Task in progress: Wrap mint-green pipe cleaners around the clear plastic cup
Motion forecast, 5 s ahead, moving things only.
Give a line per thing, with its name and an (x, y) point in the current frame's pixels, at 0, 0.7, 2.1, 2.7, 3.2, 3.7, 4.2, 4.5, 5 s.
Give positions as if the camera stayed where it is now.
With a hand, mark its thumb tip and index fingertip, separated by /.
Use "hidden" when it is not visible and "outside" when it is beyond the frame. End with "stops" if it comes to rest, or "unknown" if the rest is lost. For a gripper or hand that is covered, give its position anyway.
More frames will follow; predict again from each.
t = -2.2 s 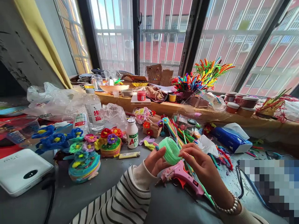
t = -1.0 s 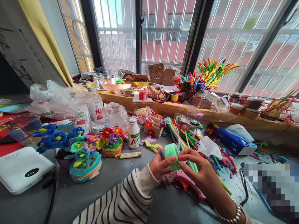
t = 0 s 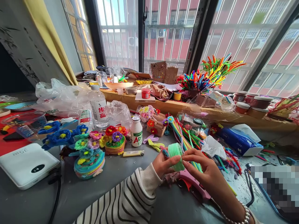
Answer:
clear plastic cup wrapped in mint green: (176, 157) (176, 156) (175, 157) (174, 155) (175, 157) (170, 151) (168, 149) (167, 148) (162, 145)
mint-green pipe cleaner: (215, 196) (215, 196) (215, 196) (215, 196) (215, 196) (215, 196) (205, 174) (207, 172) (199, 150)
left hand: (181, 157)/(180, 153) (183, 159)/(182, 152) (178, 157)/(175, 150) (177, 160)/(174, 147) (178, 157)/(175, 149) (168, 144)/(167, 143) (171, 147)/(169, 146) (168, 146)/(168, 146) (156, 136)/(164, 142)
right hand: (183, 163)/(180, 165) (183, 163)/(181, 166) (181, 166)/(176, 167) (183, 169)/(178, 170) (182, 168)/(175, 167) (208, 147)/(203, 148) (200, 162)/(214, 175) (204, 163)/(209, 173) (219, 157)/(210, 156)

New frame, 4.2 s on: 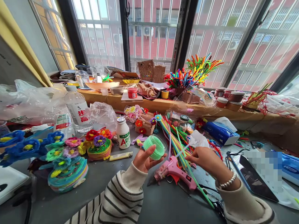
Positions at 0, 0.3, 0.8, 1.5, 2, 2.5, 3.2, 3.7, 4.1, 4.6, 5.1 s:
clear plastic cup wrapped in mint green: (154, 147) (154, 147) (149, 144) (146, 143) (146, 144) (146, 145) (147, 145) (151, 146) (153, 146) stops
mint-green pipe cleaner: (190, 167) (192, 165) (182, 145) (187, 152) (186, 154) (185, 157) (187, 158) (170, 157) (171, 154) (171, 155) (161, 154)
left hand: (157, 146)/(156, 144) (154, 144)/(155, 145) (142, 136)/(151, 141) (141, 138)/(147, 140) (144, 140)/(148, 141) (146, 141)/(149, 143) (148, 142)/(150, 143) (151, 143)/(155, 143) (149, 143)/(156, 142) (147, 141)/(154, 141) (150, 144)/(157, 143)
right hand: (186, 156)/(198, 167) (190, 157)/(194, 166) (200, 150)/(194, 150) (212, 155)/(203, 154) (208, 155)/(201, 156) (208, 155)/(201, 158) (205, 159)/(197, 157) (170, 160)/(168, 157) (164, 153)/(162, 155) (166, 154)/(164, 155) (165, 157)/(164, 157)

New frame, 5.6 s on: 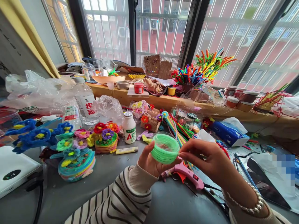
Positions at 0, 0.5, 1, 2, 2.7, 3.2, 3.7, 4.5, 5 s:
clear plastic cup wrapped in mint green: (165, 149) (166, 155) (172, 191) (175, 160) (165, 148) (162, 146) (163, 147) (163, 149) (166, 153)
mint-green pipe cleaner: (178, 154) (183, 161) (196, 183) (185, 151) (176, 156) (173, 154) (171, 156) (174, 156) (177, 162)
left hand: (154, 142)/(170, 144) (150, 143)/(175, 151) (159, 172)/(178, 185) (182, 174)/(178, 146) (174, 156)/(161, 136) (168, 148)/(163, 138) (170, 149)/(166, 144) (156, 142)/(169, 146) (156, 143)/(174, 151)
right hand: (180, 156)/(181, 159) (185, 161)/(189, 165) (195, 183)/(197, 180) (191, 155)/(187, 154) (179, 162)/(175, 156) (179, 160)/(175, 162) (175, 160)/(171, 164) (174, 158)/(177, 163) (176, 160)/(183, 165)

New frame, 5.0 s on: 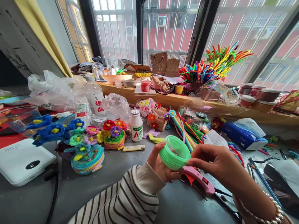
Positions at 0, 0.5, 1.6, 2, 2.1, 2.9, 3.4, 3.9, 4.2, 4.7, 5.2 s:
clear plastic cup wrapped in mint green: (175, 153) (176, 161) (177, 160) (179, 165) (181, 169) (169, 147) (168, 146) (169, 148) (165, 145) (160, 138) (156, 136)
mint-green pipe cleaner: (186, 163) (189, 174) (190, 170) (191, 180) (197, 184) (188, 160) (197, 161) (186, 150) (195, 139) (223, 110) (184, 126)
left hand: (164, 142)/(183, 152) (166, 143)/(191, 163) (165, 143)/(190, 163) (171, 150)/(194, 168) (170, 154)/(195, 176) (174, 150)/(172, 142) (174, 146)/(172, 142) (175, 147)/(174, 145) (167, 141)/(170, 142) (157, 135)/(163, 135) (151, 132)/(157, 129)
right hand: (185, 161)/(193, 167) (188, 174)/(194, 173) (192, 170)/(192, 173) (194, 178)/(194, 178) (194, 184)/(194, 177) (196, 151)/(189, 149) (189, 169)/(185, 149) (201, 147)/(195, 143) (227, 129)/(221, 125) (247, 124)/(243, 122) (194, 140)/(189, 132)

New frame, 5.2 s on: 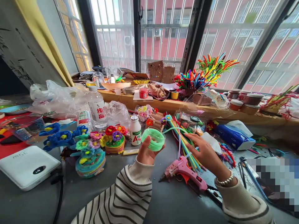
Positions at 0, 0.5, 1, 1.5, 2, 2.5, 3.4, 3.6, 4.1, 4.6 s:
clear plastic cup wrapped in mint green: (153, 139) (153, 138) (153, 138) (156, 139) (166, 144) (171, 149) stops
mint-green pipe cleaner: (179, 129) (181, 137) (180, 136) (182, 137) (183, 136) (180, 135) stops
pink hot glue gun: (183, 169) (184, 168) (183, 166) (194, 172) (229, 153) (216, 154) (214, 153) (215, 153) (216, 153) (218, 153)
left hand: (149, 135)/(154, 133) (154, 134)/(154, 132) (150, 133)/(151, 134) (154, 136)/(154, 135) (166, 144)/(166, 139) (172, 150)/(169, 145) (172, 151)/(170, 146) (171, 150)/(169, 145) stops
right hand: (187, 142)/(183, 135) (186, 161)/(191, 163) (186, 173)/(186, 167) (204, 181)/(201, 169) (221, 162)/(228, 167) (205, 161)/(219, 171) (209, 163)/(219, 171) (210, 163)/(221, 174) (211, 164)/(222, 175) (213, 163)/(224, 176)

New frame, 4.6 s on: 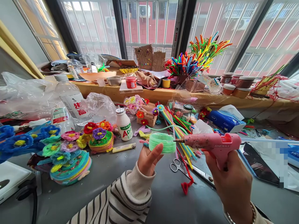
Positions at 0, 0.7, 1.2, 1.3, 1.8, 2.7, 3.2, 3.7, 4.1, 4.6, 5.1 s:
left hand: (161, 144)/(159, 138) (161, 143)/(161, 136) (160, 143)/(162, 133) (160, 143)/(161, 132) (160, 142)/(163, 133) (157, 143)/(163, 136) (157, 142)/(161, 132) (155, 141)/(160, 131) (154, 140)/(163, 131) (152, 140)/(164, 133) (152, 140)/(166, 136)

